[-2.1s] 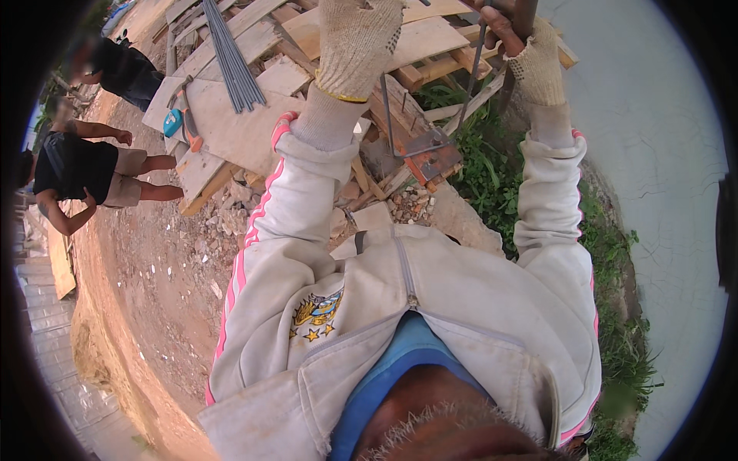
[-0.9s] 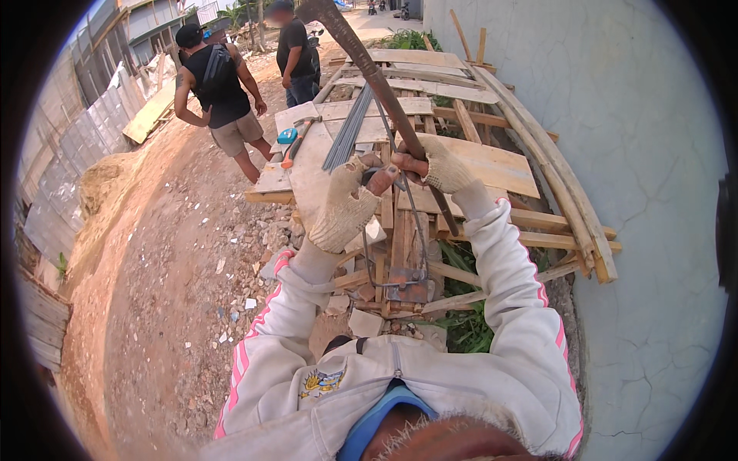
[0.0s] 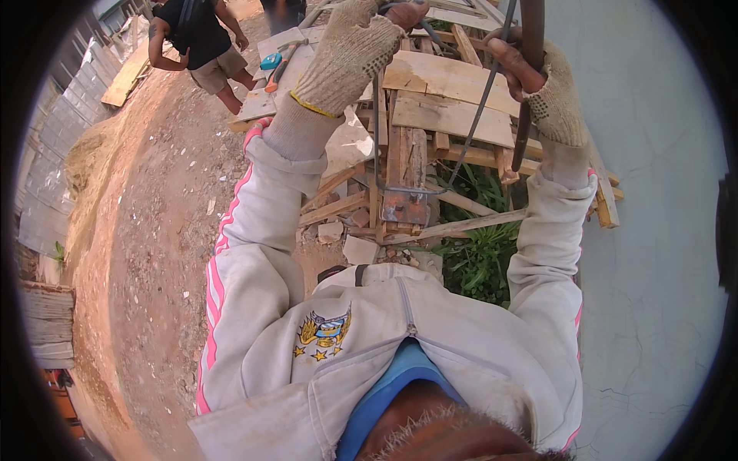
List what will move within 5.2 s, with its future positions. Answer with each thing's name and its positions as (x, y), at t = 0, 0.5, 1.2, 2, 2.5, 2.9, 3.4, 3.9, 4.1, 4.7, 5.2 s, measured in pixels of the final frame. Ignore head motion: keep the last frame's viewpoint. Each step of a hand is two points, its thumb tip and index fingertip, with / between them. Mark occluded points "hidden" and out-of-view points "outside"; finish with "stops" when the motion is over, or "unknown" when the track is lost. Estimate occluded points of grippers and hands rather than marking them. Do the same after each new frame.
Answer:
bent steel rebar stirrup: (432, 115) (512, 93) (397, 164) (396, 172) (395, 167) (400, 171) (399, 174) (405, 195) (403, 194) (393, 192) (393, 193)
long rusty rebar bending tool: (532, 46) (610, 108) (460, 286) (428, 247) (434, 240) (432, 240) (436, 243) (435, 317) (435, 320) (460, 311) (454, 311)
left hand: (412, 15)/(402, 25) (469, 81)/(459, 64) (373, 219)/(380, 200) (360, 220)/(373, 203) (398, 143)/(403, 122) (423, 161)/(431, 127) (423, 151)/(435, 123) (423, 157)/(427, 121) (422, 158)/(430, 120) (423, 154)/(432, 115) (419, 151)/(429, 114)
right hand: (480, 44)/(483, 48) (547, 80)/(546, 83) (409, 267)/(415, 268) (398, 286)/(406, 294) (395, 280)/(398, 291) (389, 284)/(392, 296) (385, 281)/(386, 292) (391, 340)/(394, 358) (412, 356)/(419, 373) (477, 344)/(479, 340) (464, 340)/(474, 342)

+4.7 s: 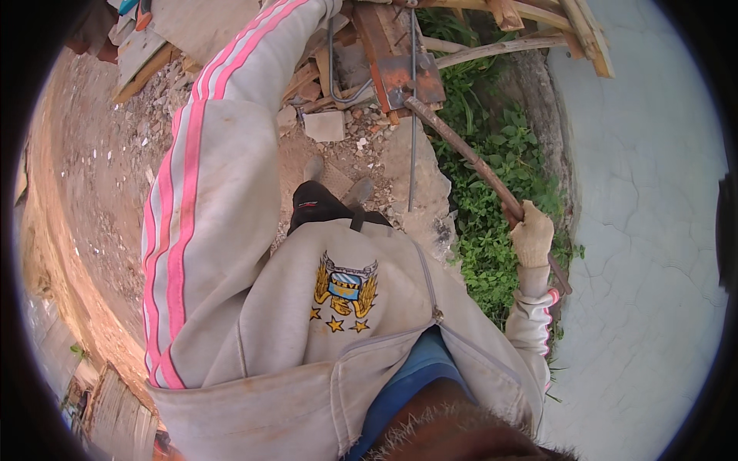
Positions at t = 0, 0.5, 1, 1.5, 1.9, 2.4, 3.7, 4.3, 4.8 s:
bent steel rebar stirrup: (375, 58) (373, 58) (373, 57) (386, 51) (381, 47) (382, 41) (378, 21) (368, 19) (370, 14)
long rusty rebar bending tool: (494, 182) (486, 182) (473, 180) (426, 222) (405, 228) (406, 234) (390, 233) (372, 238) (351, 235)
left hand: (408, 4)/outside (397, 1)/outside (401, 1)/outside (414, 3)/outside (412, 3)/outside (410, 4)/outside (358, 88)/(365, 78) (330, 113)/(345, 96) (345, 113)/(356, 101)
right hand: (519, 216)/(521, 213) (505, 212)/(515, 213) (524, 269)/(526, 269) (390, 330)/(390, 337) (353, 326)/(354, 341) (367, 339)/(368, 355) (328, 331)/(328, 349) (295, 315)/(299, 329) (275, 305)/(279, 319)

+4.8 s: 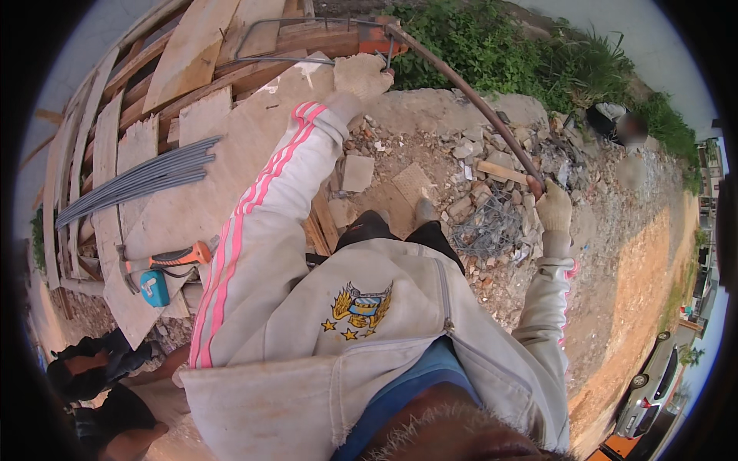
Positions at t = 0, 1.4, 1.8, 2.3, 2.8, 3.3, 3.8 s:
bent steel rebar stirrup: (314, 43) (319, 45) (319, 49) (324, 46) (324, 44) (333, 35) (349, 76)
long rusty rebar bending tool: (481, 101) (483, 100) (436, 70) (408, 50) (416, 39) (435, 16) (401, 15)
left hand: (391, 74)/(380, 71) (337, 36)/(329, 29) (302, 28)/(299, 19) (296, 24)/(296, 19) (300, 23)/(297, 19) (266, 34)/(261, 32) (300, 108)/(293, 110)
right hand: (531, 178)/(541, 188) (506, 132)/(516, 134) (431, 111)/(438, 122) (388, 73)/(384, 85) (392, 66)/(389, 80) (415, 35)/(415, 47) (397, 27)/(401, 33)

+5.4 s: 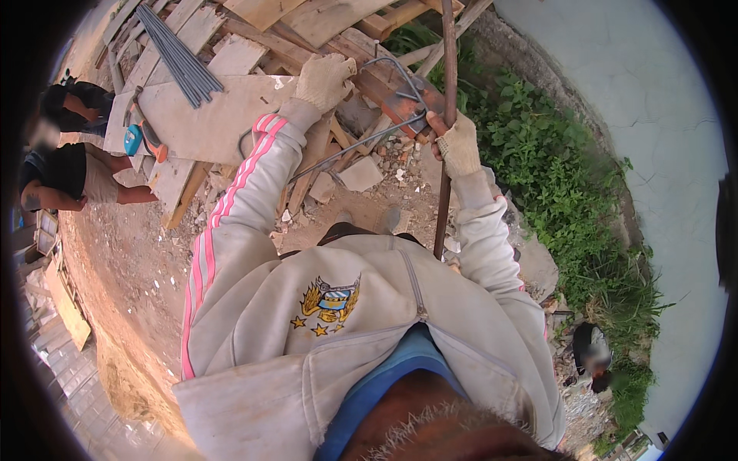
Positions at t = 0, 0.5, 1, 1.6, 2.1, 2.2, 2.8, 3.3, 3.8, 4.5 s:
long rusty rebar bending tool: (450, 109) (455, 120) (486, 227) (491, 208) (515, 158) (516, 155) (524, 146) (518, 150) (516, 160) (456, 223)
left hand: (345, 83)/(347, 72) (368, 79)/(366, 67) (376, 75)/(374, 64) (374, 74)/(370, 63) (365, 77)/(357, 66) (365, 77)/(358, 66) (361, 76)/(354, 71) (360, 77)/(353, 70) (359, 74)/(356, 68) (378, 79)/(376, 60)
right hand: (431, 115)/(431, 119) (437, 118)/(443, 128) (475, 288)/(483, 297) (493, 267)/(506, 276) (541, 196)/(553, 202) (544, 188)/(556, 193) (541, 163)/(552, 162) (546, 168)/(545, 164) (540, 185)/(541, 179) (438, 261)/(447, 275)

